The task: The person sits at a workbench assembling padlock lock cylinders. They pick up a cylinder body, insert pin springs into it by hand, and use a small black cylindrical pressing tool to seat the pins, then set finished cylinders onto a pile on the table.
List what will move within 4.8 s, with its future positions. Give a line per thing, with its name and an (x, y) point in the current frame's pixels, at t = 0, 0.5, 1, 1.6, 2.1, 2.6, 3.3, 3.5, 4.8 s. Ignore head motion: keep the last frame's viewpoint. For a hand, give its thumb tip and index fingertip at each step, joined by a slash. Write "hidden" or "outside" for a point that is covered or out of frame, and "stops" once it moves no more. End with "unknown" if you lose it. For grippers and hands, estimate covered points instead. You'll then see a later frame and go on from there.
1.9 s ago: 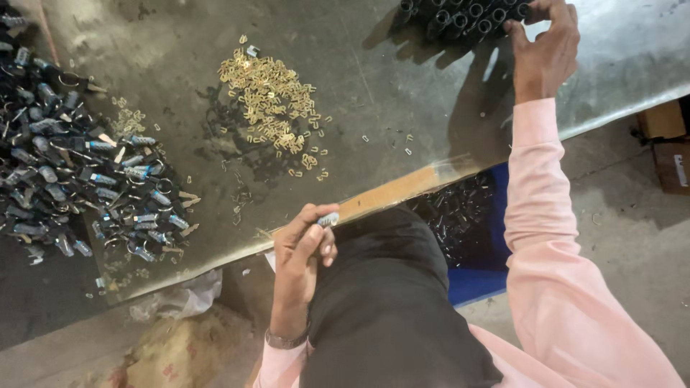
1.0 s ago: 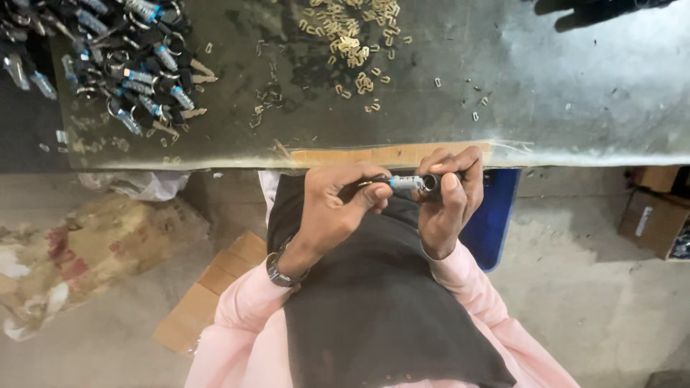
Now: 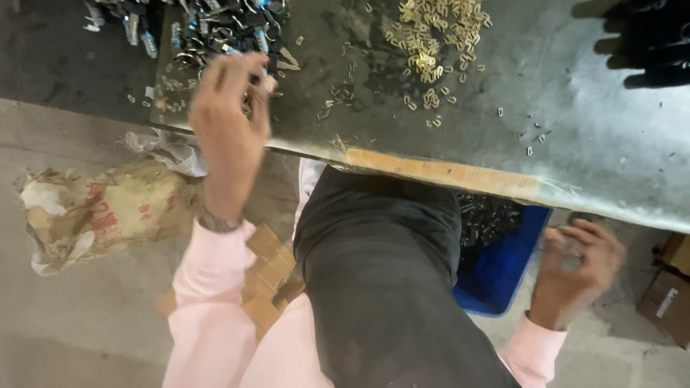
silver lock cylinder with keys: hidden hidden (432, 206) (456, 193) (440, 193) (441, 201) (431, 190) (430, 189) (437, 230)
left hand: (266, 77)/(264, 57) outside (418, 139)/(415, 111) (394, 190)/(394, 184) (421, 193)/(428, 183) (422, 190)/(422, 179) (424, 185)/(424, 177) (426, 186)/(427, 177) (437, 228)/(445, 214)
right hand: (553, 230)/(564, 234) (451, 187)/(463, 172) (415, 199)/(407, 207) (457, 200)/(438, 184) (440, 206)/(438, 189) (462, 197)/(438, 184) (433, 202)/(431, 187) (431, 202)/(432, 187) (436, 238)/(443, 231)

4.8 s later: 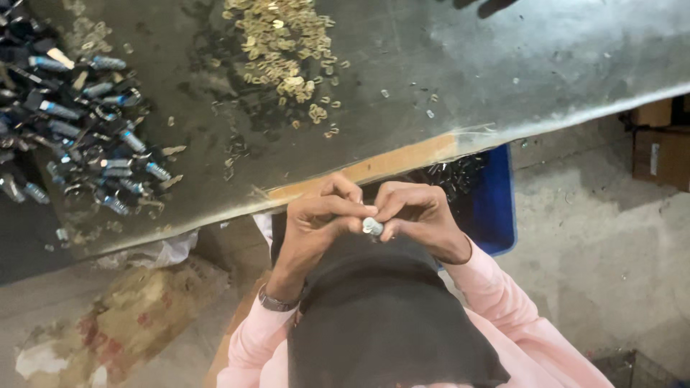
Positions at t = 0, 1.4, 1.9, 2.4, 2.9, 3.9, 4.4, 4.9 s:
silver lock cylinder with keys: (372, 227) (382, 200) (344, 212) (352, 194) (369, 204) (385, 196) (380, 199) hidden
black tubular lock housing: hidden hidden hidden hidden (421, 192) (406, 192) (403, 192) hidden
left hand: (366, 229)/(368, 211) (381, 205)/(386, 189) (344, 217)/(349, 205) (337, 209)/(360, 170) (357, 210)/(364, 209) (373, 202)/(372, 207) (366, 212)/(360, 214) (364, 223)/(366, 218)
right hand: (379, 232)/(381, 224) (383, 208)/(385, 200) unknown

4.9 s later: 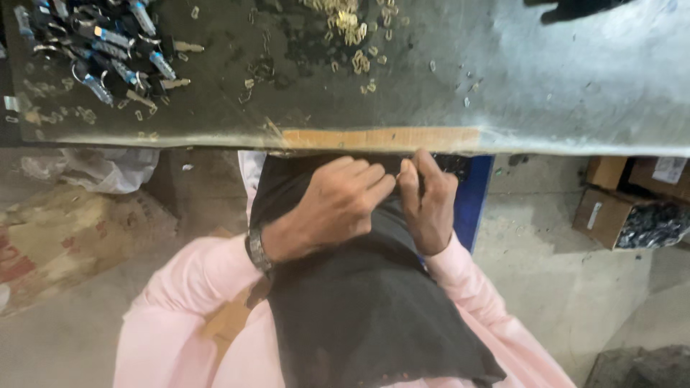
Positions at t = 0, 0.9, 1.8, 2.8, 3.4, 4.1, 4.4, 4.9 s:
silver lock cylinder with keys: hidden hidden (429, 164) (407, 142) (378, 161) (378, 164) (382, 167) (352, 173)
left hand: (371, 197)/(377, 192) outside (356, 159)/(348, 132) (363, 145)/(364, 141) (357, 152)/(356, 145) (373, 156)/(373, 151) (376, 167)/(377, 154) (355, 174)/(355, 164)
right hand: (410, 159)/(415, 175) (487, 154)/(488, 146) (434, 169)/(416, 162) (406, 157)/(403, 141) (379, 174)/(380, 159) (377, 177)/(381, 165) (376, 180)/(386, 169) (640, 7)/outside

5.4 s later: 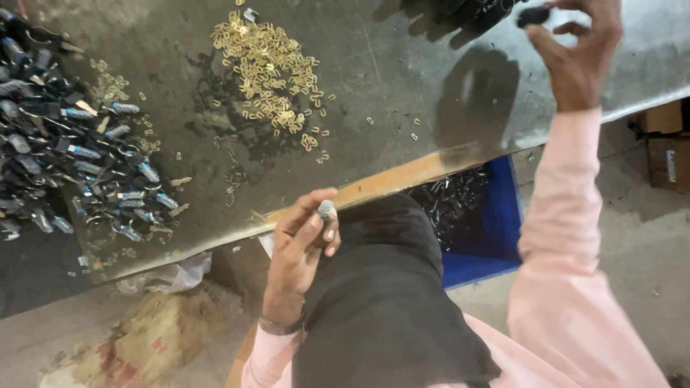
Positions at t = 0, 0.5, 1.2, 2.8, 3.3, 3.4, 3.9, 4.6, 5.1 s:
silver lock cylinder with keys: (326, 211) (347, 226) (363, 225) hidden hidden hidden hidden hidden hidden
black tubular lock housing: hidden (411, 189) (381, 219) hidden hidden hidden hidden hidden hidden
bunch of black tubular housings: (474, 15) (474, 15) (474, 15) hidden hidden (440, 50) (408, 95) stops
bunch of keyed lock cylinders: hidden hidden hidden hidden hidden hidden (108, 196) (115, 178) (169, 154)
left hand: (316, 220)/(330, 199) (340, 232)/(349, 229) (353, 235)/(352, 229) unknown

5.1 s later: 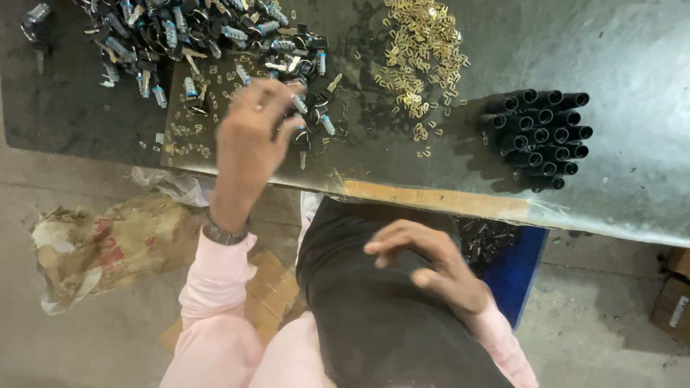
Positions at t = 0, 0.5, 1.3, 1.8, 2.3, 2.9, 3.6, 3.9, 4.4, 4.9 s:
silver lock cylinder with keys: (298, 105) (320, 123) (459, 217) (438, 223) (427, 222) (423, 218) (390, 210) (366, 199) (380, 195) (379, 195)
left hand: (303, 123)/(300, 90) (327, 125)/(327, 118) (391, 214)/(397, 208) (423, 219)/(430, 212) (423, 222)/(426, 215) (420, 217)/(418, 211) (389, 214)/(392, 204) (369, 205)/(367, 196) (385, 204)/(388, 189) (368, 207)/(384, 213)
right hand: (399, 275)/(375, 242) (381, 210)/(390, 182) (467, 229)/(444, 216) (435, 237)/(436, 226) (423, 236)/(432, 228) (422, 227)/(430, 225) (422, 200)/(428, 184) (427, 147)/(441, 123) (479, 139)/(509, 130) (484, 217)/(492, 193)

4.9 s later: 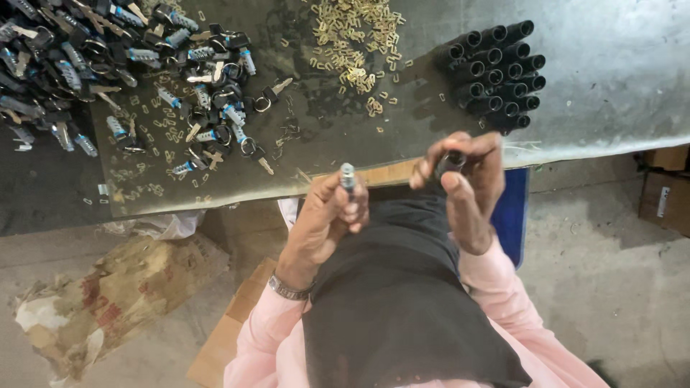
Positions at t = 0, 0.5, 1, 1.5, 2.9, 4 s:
silver lock cylinder with keys: (347, 179) (393, 195) hidden hidden hidden hidden
black tubular lock housing: (450, 166) (422, 196) (417, 212) hidden hidden hidden
silver lock cylinder with keys: (240, 136) (240, 136) (240, 136) (239, 137) (414, 181) (365, 152)
left hand: (340, 195)/(358, 195) (381, 201)/(381, 195) (399, 214)/(406, 207) (257, 146)/(236, 152) (373, 189)/(366, 166) (338, 153)/(334, 139)
right hand: (455, 175)/(459, 147) (444, 179)/(422, 186) (419, 187)/(418, 207) (507, 187)/(513, 179) (417, 189)/(406, 168) (371, 165)/(369, 159)

